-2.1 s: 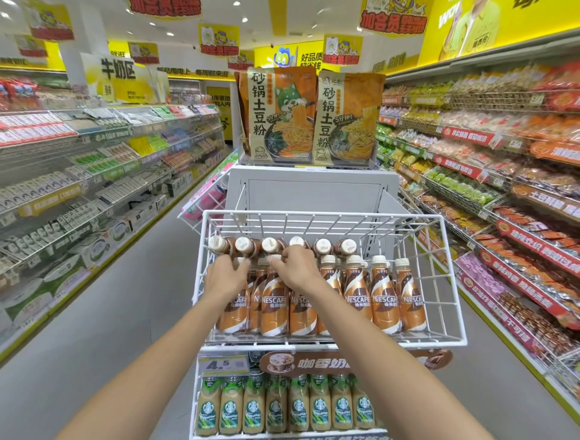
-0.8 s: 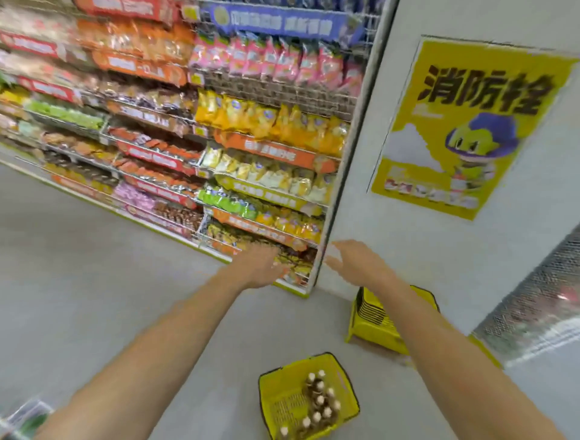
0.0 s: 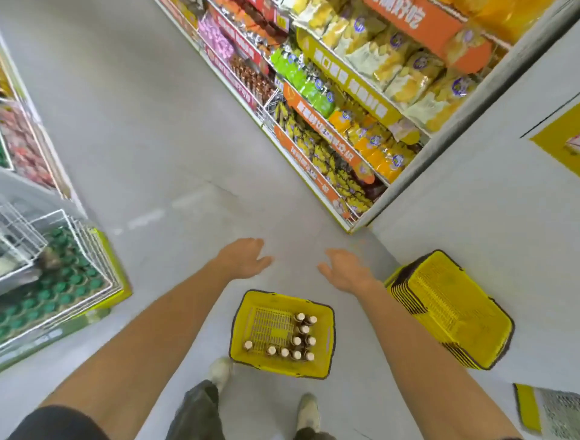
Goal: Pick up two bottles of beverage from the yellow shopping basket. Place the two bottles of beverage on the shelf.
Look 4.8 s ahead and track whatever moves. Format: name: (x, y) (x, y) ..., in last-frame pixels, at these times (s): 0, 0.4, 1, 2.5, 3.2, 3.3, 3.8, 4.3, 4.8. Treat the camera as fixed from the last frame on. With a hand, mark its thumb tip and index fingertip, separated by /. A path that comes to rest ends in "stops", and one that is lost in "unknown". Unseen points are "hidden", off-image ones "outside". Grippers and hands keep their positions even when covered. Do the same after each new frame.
left hand: (271, 255)/(256, 247) (264, 351)/(257, 346) (250, 350)/(249, 343) unknown
right hand: (320, 263)/(328, 253) (314, 340)/(318, 338) (296, 321)/(300, 314) unknown

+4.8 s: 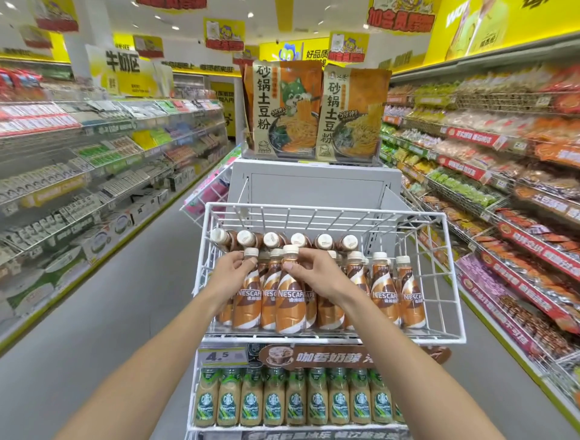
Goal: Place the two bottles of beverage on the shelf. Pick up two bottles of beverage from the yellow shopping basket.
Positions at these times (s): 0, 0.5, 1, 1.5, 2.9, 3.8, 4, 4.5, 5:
brown Nescafe coffee bottle: (247, 296) (272, 293) stops
brown Nescafe coffee bottle: (291, 296) (317, 293) stops
left hand: (255, 259)/(246, 255) (292, 255)/(274, 259) outside outside outside outside outside outside outside
right hand: (285, 265)/(285, 262) (324, 259)/(336, 262) outside unknown

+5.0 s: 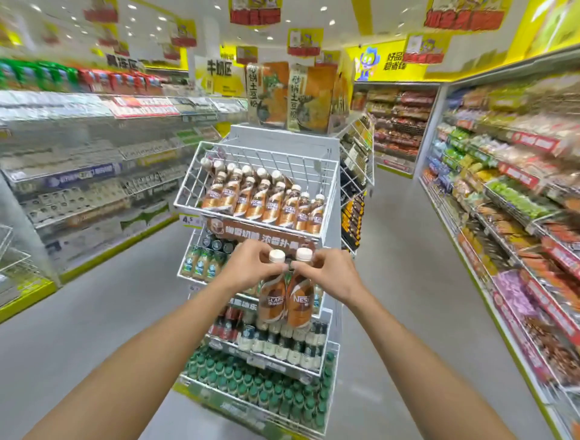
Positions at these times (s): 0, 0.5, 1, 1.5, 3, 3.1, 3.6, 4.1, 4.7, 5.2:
brown Nescafe coffee bottle: (274, 290) (213, 188) (213, 187) (215, 192) hidden hidden hidden hidden hidden hidden
brown Nescafe coffee bottle: (301, 292) (268, 201) (298, 208) (309, 212) stops
left hand: (289, 267)/(270, 272) (223, 168)/(203, 171) (225, 168)/(210, 169) (228, 175)/(212, 173) (334, 242)/(340, 228) (379, 280)/(386, 262) outside outside outside outside
right hand: (293, 263)/(317, 279) (265, 177)/(275, 190) (296, 184)/(306, 197) (305, 193)/(313, 201) (373, 249)/(394, 246) (436, 302)/(465, 303) outside outside outside outside

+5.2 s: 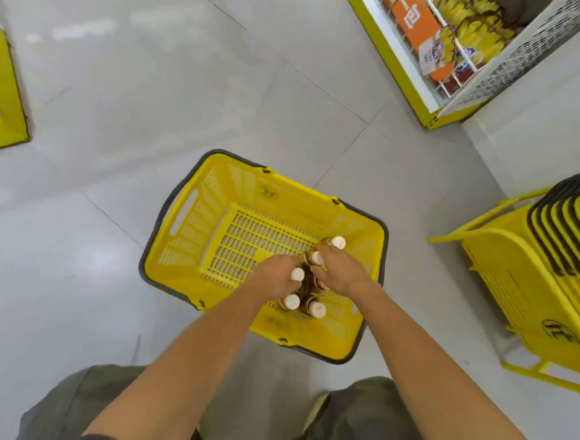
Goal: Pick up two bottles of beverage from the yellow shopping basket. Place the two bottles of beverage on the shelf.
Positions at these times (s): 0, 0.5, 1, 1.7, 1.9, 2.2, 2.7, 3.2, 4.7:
brown Nescafe coffee bottle: (295, 276) (271, 245) hidden hidden hidden hidden hidden hidden hidden
brown Nescafe coffee bottle: (313, 259) (319, 238) hidden hidden hidden hidden hidden hidden hidden
left hand: (299, 281)/(295, 272) (272, 247)/(268, 243) unknown
right hand: (313, 265)/(319, 253) (321, 236)/(330, 232) unknown

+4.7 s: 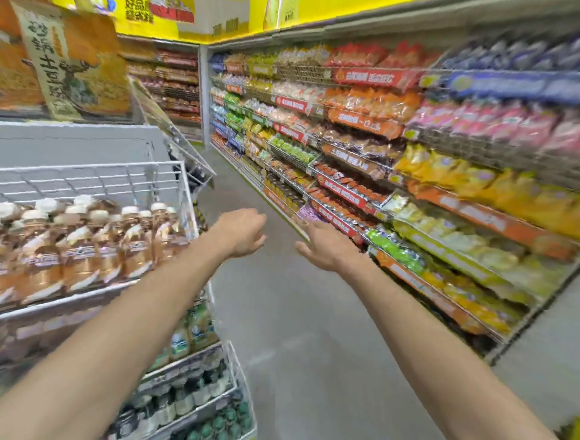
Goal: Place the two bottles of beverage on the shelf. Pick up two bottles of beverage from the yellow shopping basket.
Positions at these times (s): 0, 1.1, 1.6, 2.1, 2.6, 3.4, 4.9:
brown Nescafe coffee bottle: outside outside outside outside outside (482, 387) (112, 242)
brown Nescafe coffee bottle: hidden outside outside outside outside (483, 369) (145, 236)
left hand: (265, 235)/(255, 227) (504, 434)/(486, 424) outside outside outside (476, 381)/(461, 380) (118, 213)/(107, 220)
right hand: (296, 242)/(305, 228) outside/(537, 436) outside outside outside (482, 366)/(470, 342) (135, 219)/(137, 212)

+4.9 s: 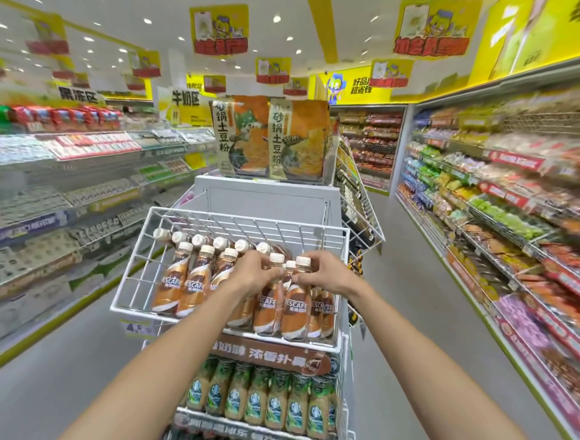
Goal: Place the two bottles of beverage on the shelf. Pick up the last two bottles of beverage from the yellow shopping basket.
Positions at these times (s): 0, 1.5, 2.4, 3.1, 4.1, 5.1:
brown Nescafe coffee bottle: (269, 298) (244, 300) hidden hidden hidden hidden
brown Nescafe coffee bottle: (296, 302) (271, 304) hidden hidden hidden hidden
left hand: (284, 270)/(274, 275) (436, 400)/(415, 365) unknown
right hand: (294, 281)/(298, 275) (504, 418)/(533, 401) unknown

